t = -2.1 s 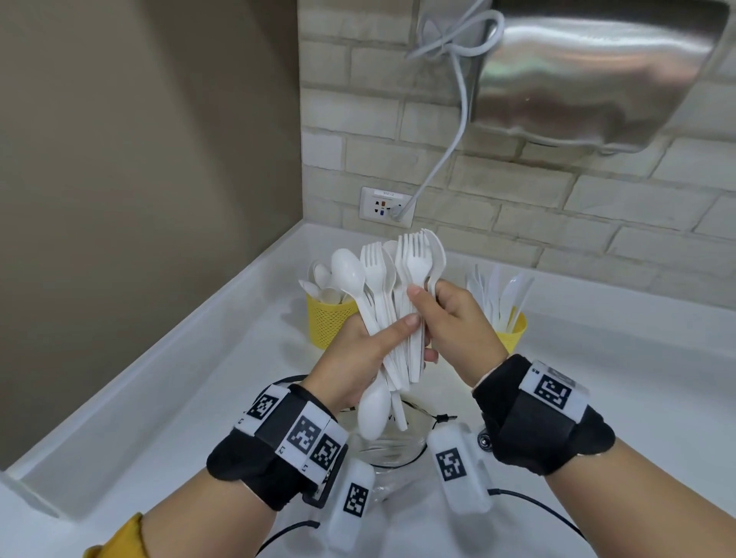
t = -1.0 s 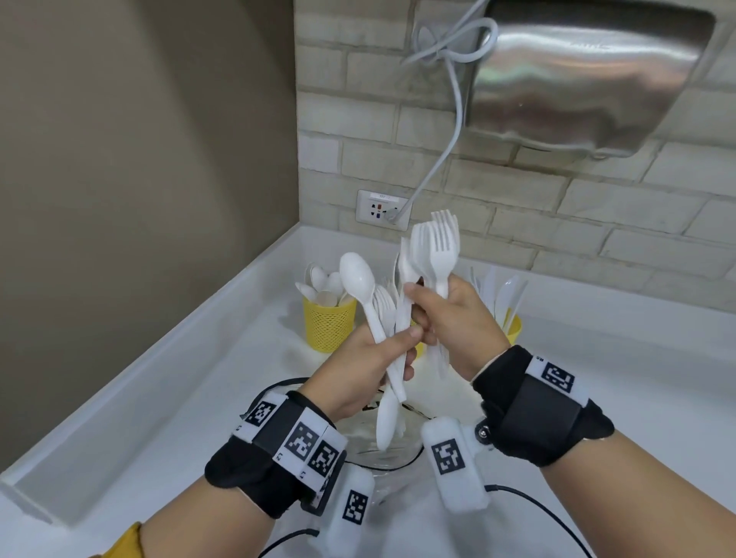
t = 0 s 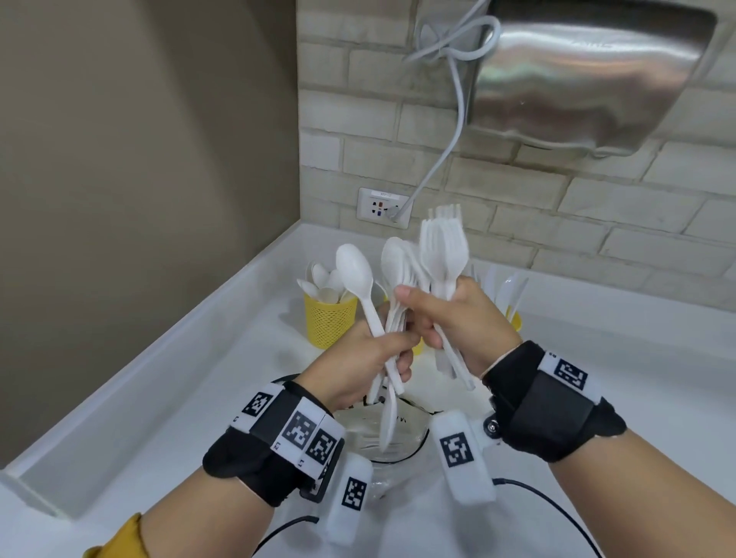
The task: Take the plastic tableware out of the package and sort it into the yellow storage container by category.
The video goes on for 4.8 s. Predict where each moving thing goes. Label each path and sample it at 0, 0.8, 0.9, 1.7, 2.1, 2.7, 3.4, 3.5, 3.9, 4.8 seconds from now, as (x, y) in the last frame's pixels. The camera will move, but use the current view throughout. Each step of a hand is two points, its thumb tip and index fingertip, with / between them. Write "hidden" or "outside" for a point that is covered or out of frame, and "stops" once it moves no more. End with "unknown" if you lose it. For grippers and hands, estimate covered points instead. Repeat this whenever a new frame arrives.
bunch of white plastic spoons: (379, 322) (335, 302) (325, 298) (315, 280) (324, 274) (334, 289) hidden hidden hidden (334, 279)
bunch of white plastic forks: (444, 276) (477, 249) (471, 244) (421, 280) (409, 291) stops
single white plastic spoon: (390, 398) (347, 371) (339, 364) (334, 346) (364, 335) (402, 309) hidden hidden hidden hidden
left hand: (418, 339)/(427, 336) (357, 292)/(370, 295) (345, 285)/(355, 287) (339, 274)/(344, 277) (345, 267)/(349, 263) (361, 292)/(367, 321) unknown
right hand: (395, 288)/(430, 326) (440, 244)/(455, 244) (435, 238)/(446, 238) (395, 271)/(416, 241) (359, 325)/(358, 295) (414, 290)/(413, 285) unknown

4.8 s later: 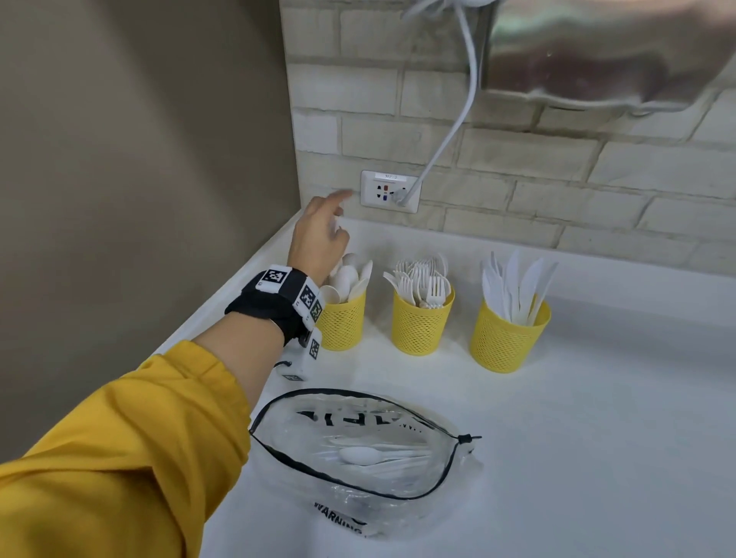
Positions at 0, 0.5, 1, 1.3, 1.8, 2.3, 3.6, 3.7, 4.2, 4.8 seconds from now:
clear plastic bag with black zipper: (363, 460) (363, 460) (354, 474) (350, 481) (367, 469) (376, 464) (370, 471) (370, 468) (389, 457) (389, 457)
bunch of mixed white plastic cutlery: (377, 456) (377, 456) (377, 456) (377, 456) (378, 473) (384, 467) (422, 437) (433, 430) (479, 382) (433, 362)

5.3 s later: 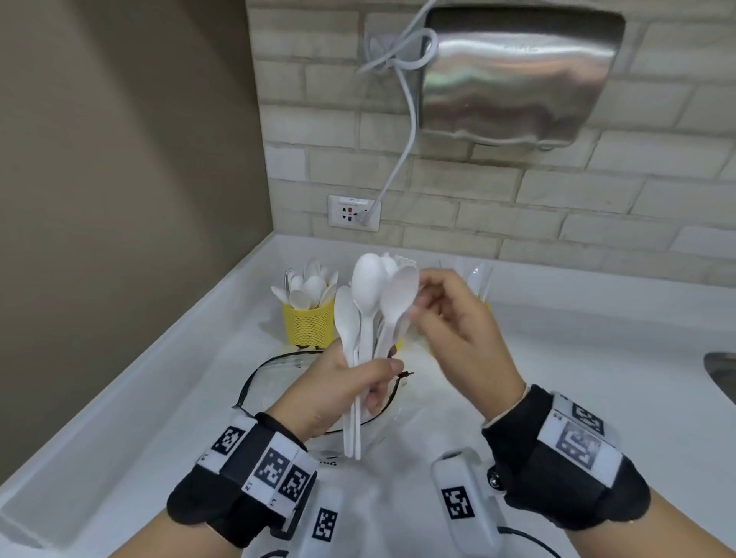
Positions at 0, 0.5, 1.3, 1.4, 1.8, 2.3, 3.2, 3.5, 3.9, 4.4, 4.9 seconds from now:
bunch of mixed white plastic cutlery: (369, 334) (375, 311) (383, 319) (382, 319) (369, 314) (364, 320) (350, 324) (361, 330) (363, 302) (360, 302) (357, 306)
single white plastic knife: hidden hidden (399, 287) (401, 291) (480, 207) (466, 298) hidden hidden hidden hidden hidden
bunch of white plastic forks: hidden hidden hidden hidden hidden hidden (395, 274) (461, 231) (389, 261) (418, 272) (408, 251)
left hand: (407, 366)/(390, 368) (366, 333)/(358, 303) (380, 337)/(365, 313) (378, 339)/(365, 313) (376, 336)/(361, 315) (391, 317)/(399, 321) (384, 342)/(397, 339) (393, 349)/(386, 361) (371, 319)/(362, 288) (377, 321)/(351, 289) (378, 318)/(347, 292)
right hand: (406, 304)/(402, 292) (412, 262)/(410, 273) (405, 272)/(412, 276) (402, 275)/(408, 282) (547, 156)/(542, 167) (475, 282)/(471, 280) (382, 269)/(367, 280) (468, 210)/(450, 211) (342, 304)/(368, 256) (391, 283)/(384, 280) (380, 243)/(376, 243)

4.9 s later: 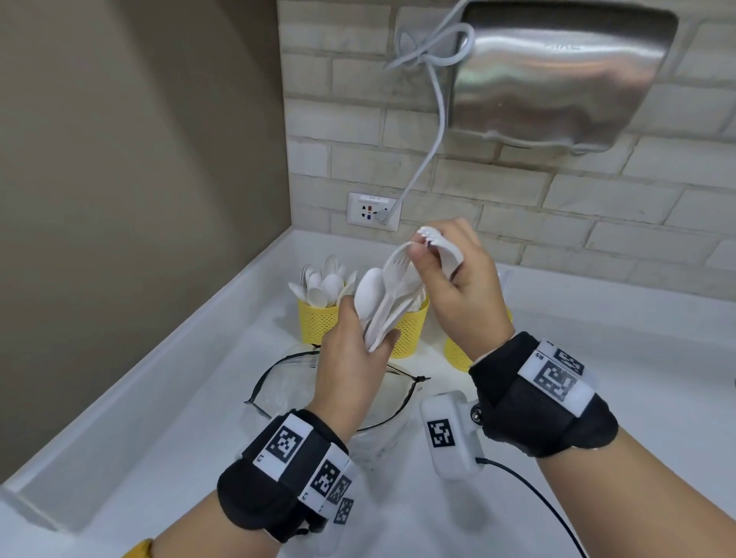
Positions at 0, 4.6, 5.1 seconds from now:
bunch of mixed white plastic cutlery: (377, 308) (324, 288) (324, 288)
bunch of white plastic forks: (437, 255) (402, 293) (402, 293)
left hand: (399, 322)/(368, 293) (358, 263)/(352, 257) (306, 226)/(306, 220)

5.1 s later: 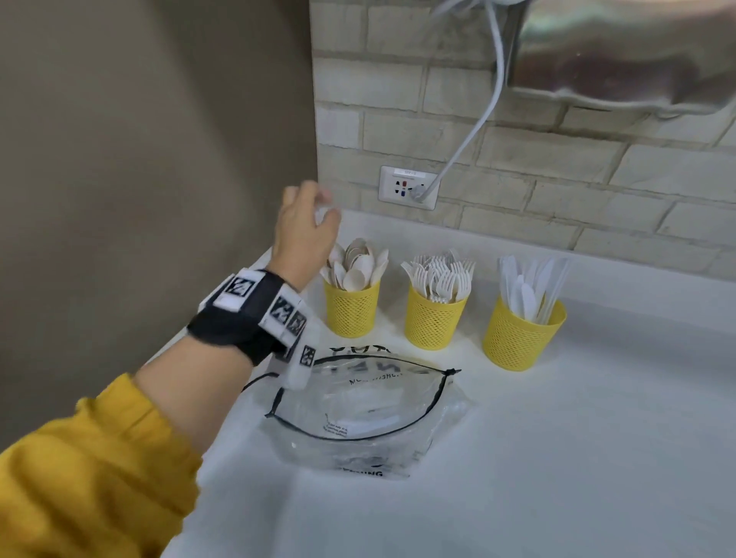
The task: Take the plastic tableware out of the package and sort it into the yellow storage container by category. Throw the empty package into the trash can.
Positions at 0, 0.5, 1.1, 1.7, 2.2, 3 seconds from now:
clear plastic bag with black zipper: (365, 412) (371, 412) (392, 416) (388, 409) (382, 410) hidden
small bunch of white plastic knives: (370, 420) (370, 420) (391, 443) (453, 378) (636, 255) (527, 290)
left hand: (337, 205)/(337, 198) (333, 407)/(313, 415) (316, 391)/(349, 373) (301, 390)/(344, 373) (338, 395)/(336, 390) unknown

